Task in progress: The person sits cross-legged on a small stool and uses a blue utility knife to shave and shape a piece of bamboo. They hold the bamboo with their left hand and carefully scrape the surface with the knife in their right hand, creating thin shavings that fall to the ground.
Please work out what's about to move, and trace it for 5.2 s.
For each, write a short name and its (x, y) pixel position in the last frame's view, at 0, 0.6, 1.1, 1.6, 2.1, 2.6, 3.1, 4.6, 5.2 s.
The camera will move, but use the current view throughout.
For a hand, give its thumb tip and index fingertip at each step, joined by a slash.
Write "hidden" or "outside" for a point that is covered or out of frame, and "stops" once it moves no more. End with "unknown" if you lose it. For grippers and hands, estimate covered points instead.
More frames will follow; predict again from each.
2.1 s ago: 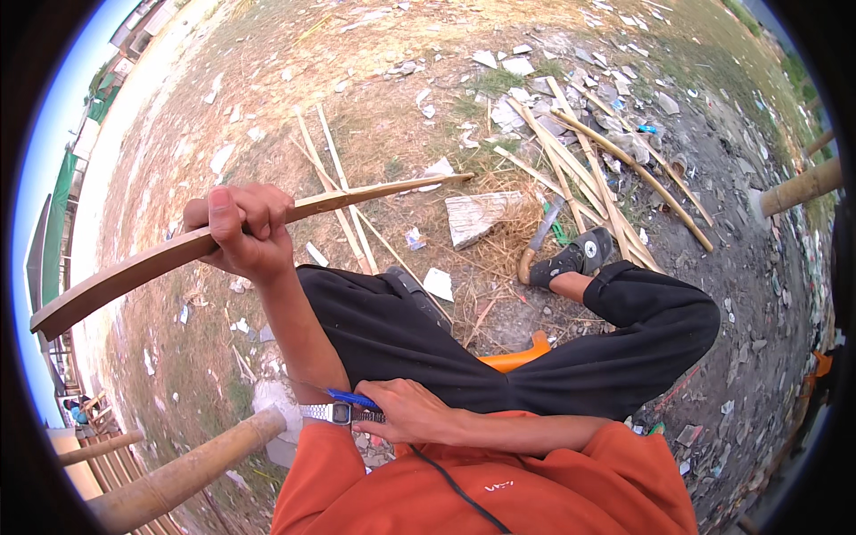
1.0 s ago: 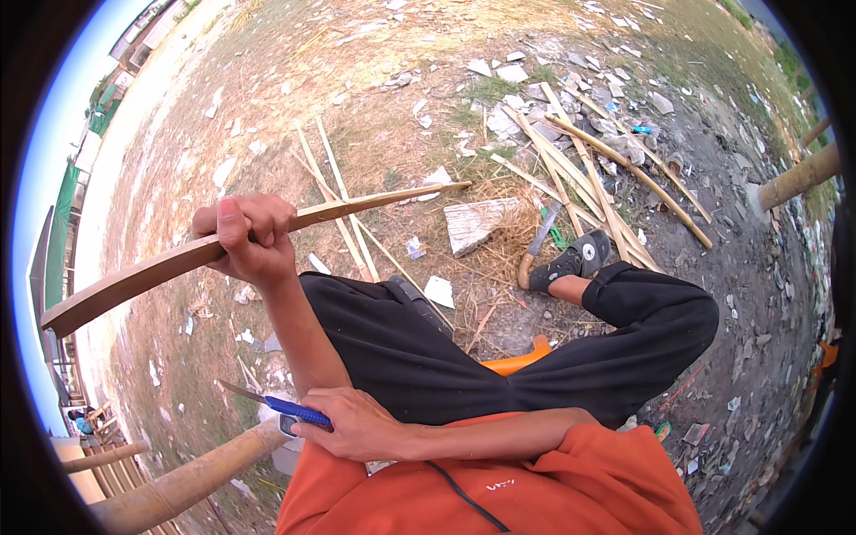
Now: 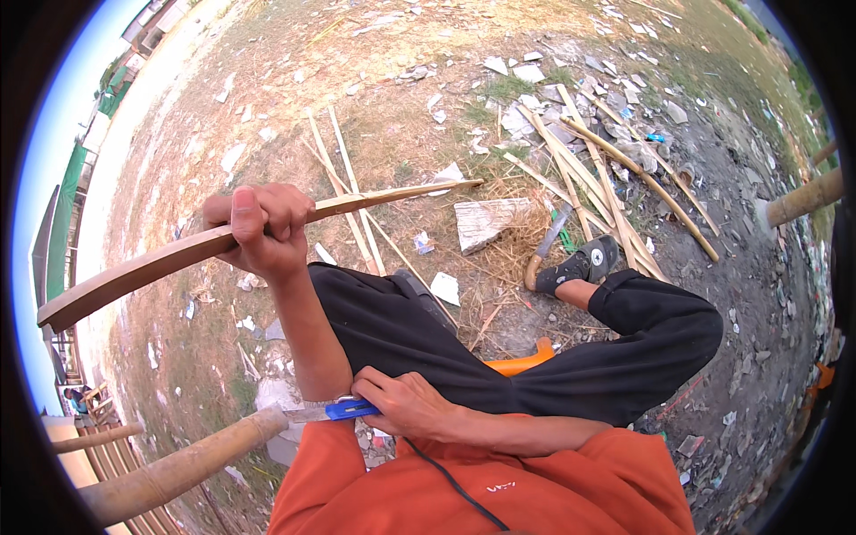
long flat tapered bamboo strip: (320, 209) (314, 210) (323, 210) (371, 221) (384, 222) (376, 219) (388, 224) (381, 223) (375, 217)
blue utility knife: (337, 411) (287, 415) (365, 364) (420, 227) (438, 234) (452, 218) (463, 215) (448, 226) (472, 216)
left hand: (233, 193)/(253, 222) (231, 192)/(249, 222) (237, 192)/(256, 221) (274, 218)/(296, 251) (292, 246)/(313, 268) (283, 228)/(301, 261) (301, 239)/(316, 273) (297, 243)/(310, 277) (292, 235)/(303, 269)
right hand: (365, 416)/(362, 393) (324, 414)/(322, 398) (383, 402)/(393, 384) (436, 242)/(435, 255) (453, 244)/(454, 263) (458, 229)/(459, 249) (473, 223)/(472, 243) (459, 233)/(460, 258) (472, 221)/(473, 243)

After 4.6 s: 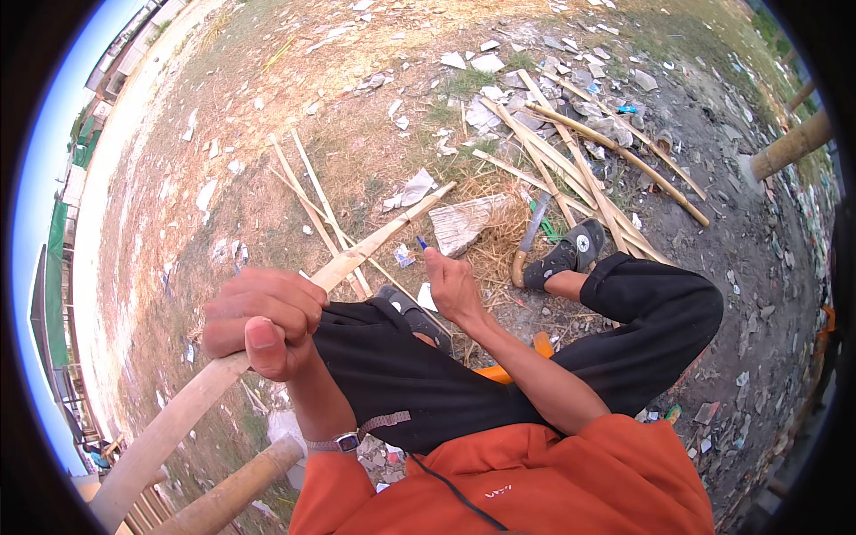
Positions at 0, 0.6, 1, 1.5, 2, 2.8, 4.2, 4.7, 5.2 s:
long flat tapered bamboo strip: (328, 277) (321, 271) (305, 269) (295, 272) (306, 278) (279, 272) (272, 269) (285, 270) (284, 268)
blue utility knife: (421, 242) (447, 224) (431, 214) (420, 206) (385, 252) (371, 240) (402, 220) (423, 216) (439, 212)
left hand: (242, 322)/(270, 340) (237, 311)/(263, 332) (219, 302)/(252, 332) (210, 275)/(233, 299) (224, 275)/(236, 297) (201, 260)/(217, 287) (191, 256)/(214, 287) (197, 258)/(219, 290) (198, 264)/(211, 288)
right hand: (434, 248)/(439, 272) (448, 230)/(453, 252) (439, 217)/(443, 237) (425, 220)/(442, 239) (396, 262)/(403, 283) (385, 255)/(397, 276) (409, 230)/(417, 252) (427, 227)/(438, 247) (439, 214)/(456, 226)

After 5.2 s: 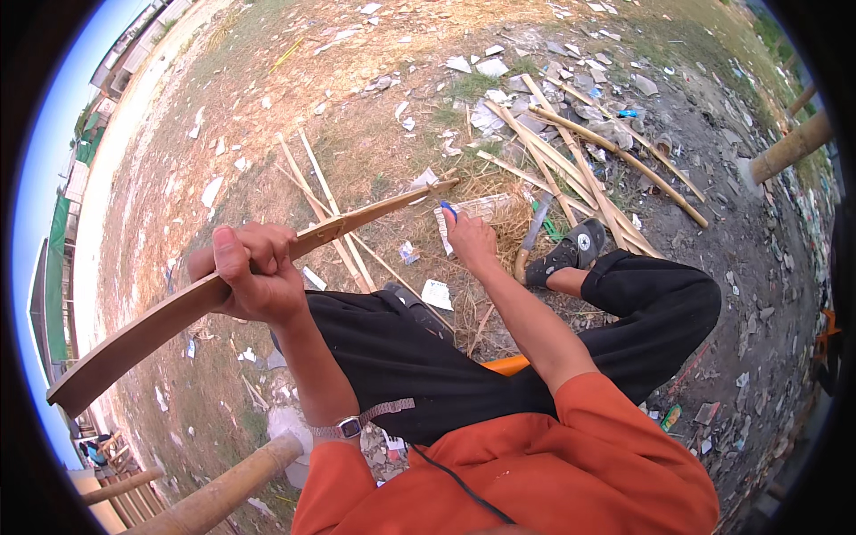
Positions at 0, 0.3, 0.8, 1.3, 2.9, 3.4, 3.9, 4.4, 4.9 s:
long flat tapered bamboo strip: (305, 242) (319, 242) (329, 246) (325, 244) (319, 236) (326, 239) (328, 239) (332, 247) (339, 245)
blue utility knife: (447, 207) (527, 201) (416, 229) (407, 238) (428, 205) (455, 213) (442, 205) (429, 235) (409, 240)
left hand: (220, 233)/(231, 259) (226, 244)/(250, 270) (249, 272)/(269, 300) (244, 257)/(254, 283) (229, 246)/(245, 270) (236, 247)/(250, 273) (254, 249)/(270, 269) (262, 263)/(284, 294) (265, 264)/(283, 291)
right hand: (447, 209)/(463, 222) (523, 202)/(537, 220) (421, 234)/(432, 263) (418, 240)/(423, 265) (435, 219)/(440, 242) (460, 216)/(472, 234) (456, 212)/(465, 243) (429, 245)/(435, 271) (422, 248)/(429, 269)

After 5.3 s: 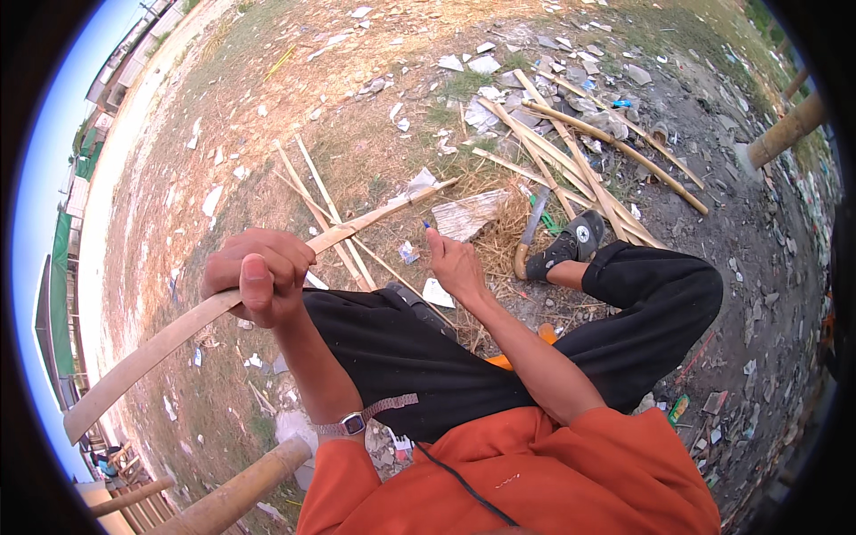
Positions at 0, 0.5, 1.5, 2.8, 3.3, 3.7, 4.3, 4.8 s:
blue utility knife: (428, 226) (427, 236) (421, 223) (431, 212) (500, 196) (407, 243) (419, 240) (419, 231)
left hand: (250, 261)/(263, 284) (250, 260)/(269, 291) (251, 265)/(265, 293) (255, 267)/(271, 297) (247, 254)/(262, 280) (265, 264)/(279, 294) (270, 268)/(279, 288) (263, 269)/(273, 285)
right hand: (425, 235)/(431, 262) (433, 239)/(440, 262) (422, 229)/(428, 256) (443, 215)/(452, 235) (495, 198)/(512, 212) (414, 252)/(418, 270) (420, 252)/(429, 266) (419, 241)/(428, 253)

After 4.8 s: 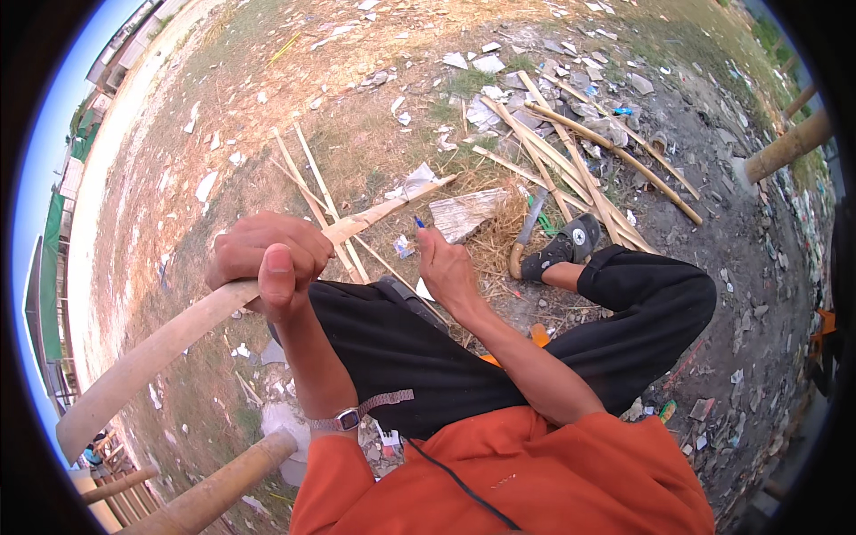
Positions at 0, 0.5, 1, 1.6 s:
long flat tapered bamboo strip: (336, 234) (326, 234) (315, 224) (313, 228)
blue utility knife: (420, 223) (415, 226) (445, 224) (387, 229)
left hand: (270, 248)/(277, 266) (261, 235)/(266, 259) (246, 235)/(253, 253) (226, 204)/(252, 238)
right hand: (421, 233)/(428, 246) (423, 229)/(432, 242) (445, 231)/(451, 249) (392, 241)/(401, 261)

